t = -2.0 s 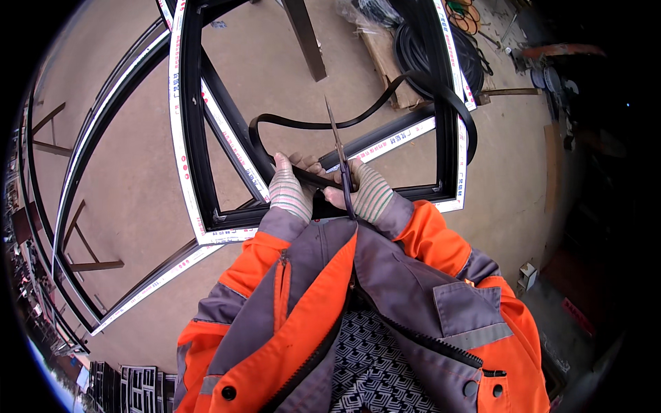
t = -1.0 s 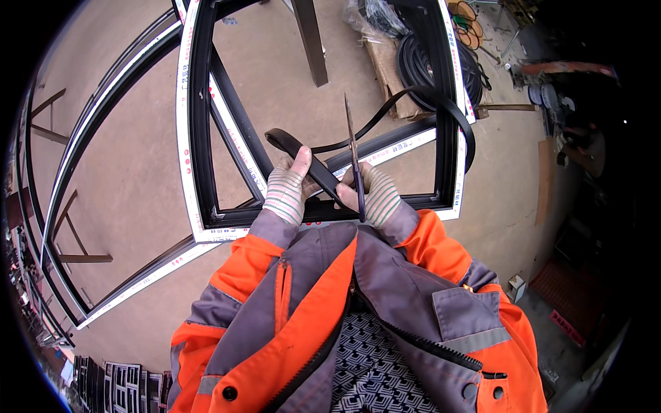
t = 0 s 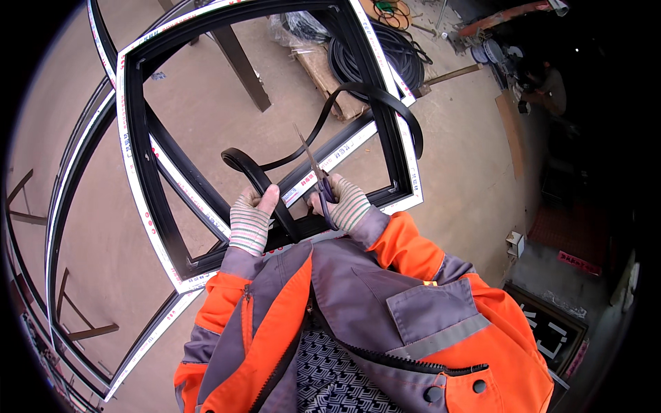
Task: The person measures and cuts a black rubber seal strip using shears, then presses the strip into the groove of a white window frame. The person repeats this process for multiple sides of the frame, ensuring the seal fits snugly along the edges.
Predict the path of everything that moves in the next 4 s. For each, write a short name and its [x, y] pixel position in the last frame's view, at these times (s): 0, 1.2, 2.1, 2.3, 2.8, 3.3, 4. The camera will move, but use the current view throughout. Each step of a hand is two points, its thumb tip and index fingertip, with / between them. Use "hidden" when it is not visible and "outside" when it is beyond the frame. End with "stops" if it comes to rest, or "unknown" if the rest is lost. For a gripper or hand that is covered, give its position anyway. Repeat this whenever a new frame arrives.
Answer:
metal shears with dark handles: [318, 173] [430, 108] [399, 35] [414, 71] [414, 104] [409, 87] [409, 104]
black rubber seal strip: [318, 126] [355, 102] [328, 81] [323, 81] [352, 94] [353, 96] [354, 107]
left hand: [275, 188]/[269, 198] [316, 177]/[312, 185] [321, 192]/[316, 202] [322, 191]/[317, 199] [321, 183]/[318, 190] [330, 177]/[326, 184] [366, 155]/[359, 162]
right hand: [312, 197]/[318, 192] [409, 128]/[418, 120] [391, 51]/[398, 47] [398, 86]/[407, 89] [399, 125]/[408, 120] [394, 101]/[402, 97] [406, 116]/[409, 105]

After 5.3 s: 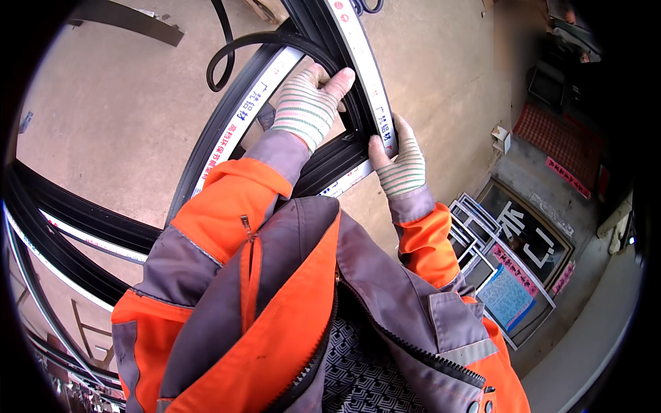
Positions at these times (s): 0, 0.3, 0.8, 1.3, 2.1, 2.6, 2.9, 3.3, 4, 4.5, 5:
left hand: [353, 73]/[336, 93] [352, 73]/[336, 93] [350, 71]/[341, 90] [349, 78]/[340, 92] [348, 78]/[340, 96] [347, 78]/[341, 97] [349, 79]/[343, 98] stops
right hand: [373, 140]/[390, 116] [371, 140]/[387, 114] [356, 130]/[384, 113] [355, 132]/[386, 108] [359, 129]/[387, 105] [358, 130]/[387, 107] [359, 129]/[387, 104] [355, 125]/[390, 98] [364, 124]/[393, 102] [366, 129]/[395, 106] [364, 128]/[392, 108]

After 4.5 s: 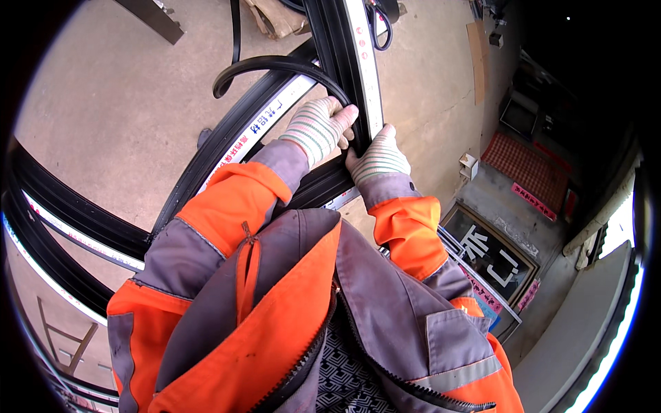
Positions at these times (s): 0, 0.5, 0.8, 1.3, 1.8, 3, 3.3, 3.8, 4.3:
black rubber seal strip: [258, 63] [254, 63] [254, 63] [255, 62] [253, 61] [273, 67] [264, 66] stops
left hand: [356, 109]/[346, 125] [355, 106]/[345, 123] [354, 104]/[346, 121] [354, 108]/[346, 122] [354, 119]/[343, 135] [369, 140]/[330, 149] [374, 141]/[336, 149] [374, 137]/[333, 151] [357, 120]/[332, 140]
right hand: [355, 152]/[383, 133] [354, 151]/[380, 135] [355, 150]/[381, 134] [355, 151]/[383, 136] [351, 149]/[375, 133] [400, 146]/[395, 148] [397, 124]/[393, 127] [385, 78]/[382, 79] [399, 50]/[394, 51]

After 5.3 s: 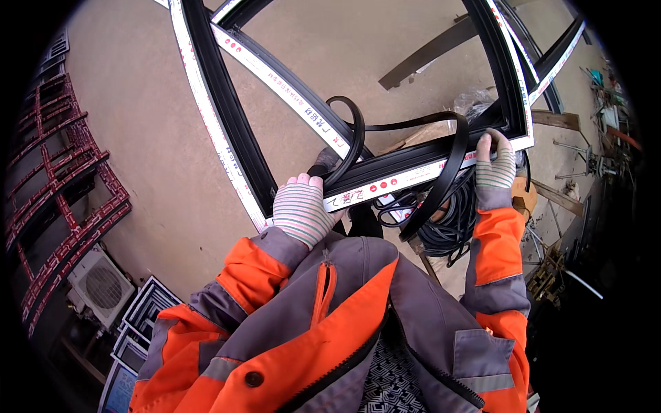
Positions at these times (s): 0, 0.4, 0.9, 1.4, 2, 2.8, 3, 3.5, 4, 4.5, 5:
left hand: [337, 209]/[317, 187] [339, 208]/[316, 188] [340, 212]/[323, 186] [352, 210]/[334, 189] [353, 206]/[339, 182] [362, 202]/[350, 184] [361, 202]/[349, 184] [366, 201]/[356, 181] [377, 200]/[366, 176] [377, 194]/[370, 178] [382, 188]/[376, 173]
right hand: [484, 138]/[490, 131] [480, 117]/[478, 117] [482, 121]/[478, 122] [484, 120]/[480, 122] [484, 120]/[480, 123] [485, 119]/[480, 120] [484, 119]/[480, 121] [485, 122]/[481, 123] [486, 123]/[482, 124] [483, 114]/[483, 112] [482, 108]/[485, 107]

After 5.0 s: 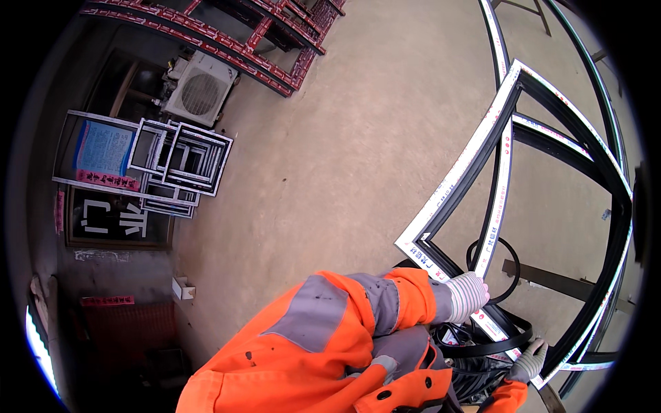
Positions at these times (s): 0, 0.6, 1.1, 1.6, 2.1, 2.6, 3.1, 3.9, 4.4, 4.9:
black rubber seal strip: [511, 289] [514, 289] [516, 292] [512, 302] [514, 310] [523, 315] [523, 321] [514, 318] stops
left hand: [465, 312]/[471, 301] [469, 317]/[476, 302] [472, 318]/[479, 305] [471, 313]/[478, 300] [473, 317]/[481, 304] [476, 321]/[485, 302] [469, 315]/[482, 301] [427, 272]/[432, 253] [425, 267]/[427, 246] [429, 270]/[427, 247]

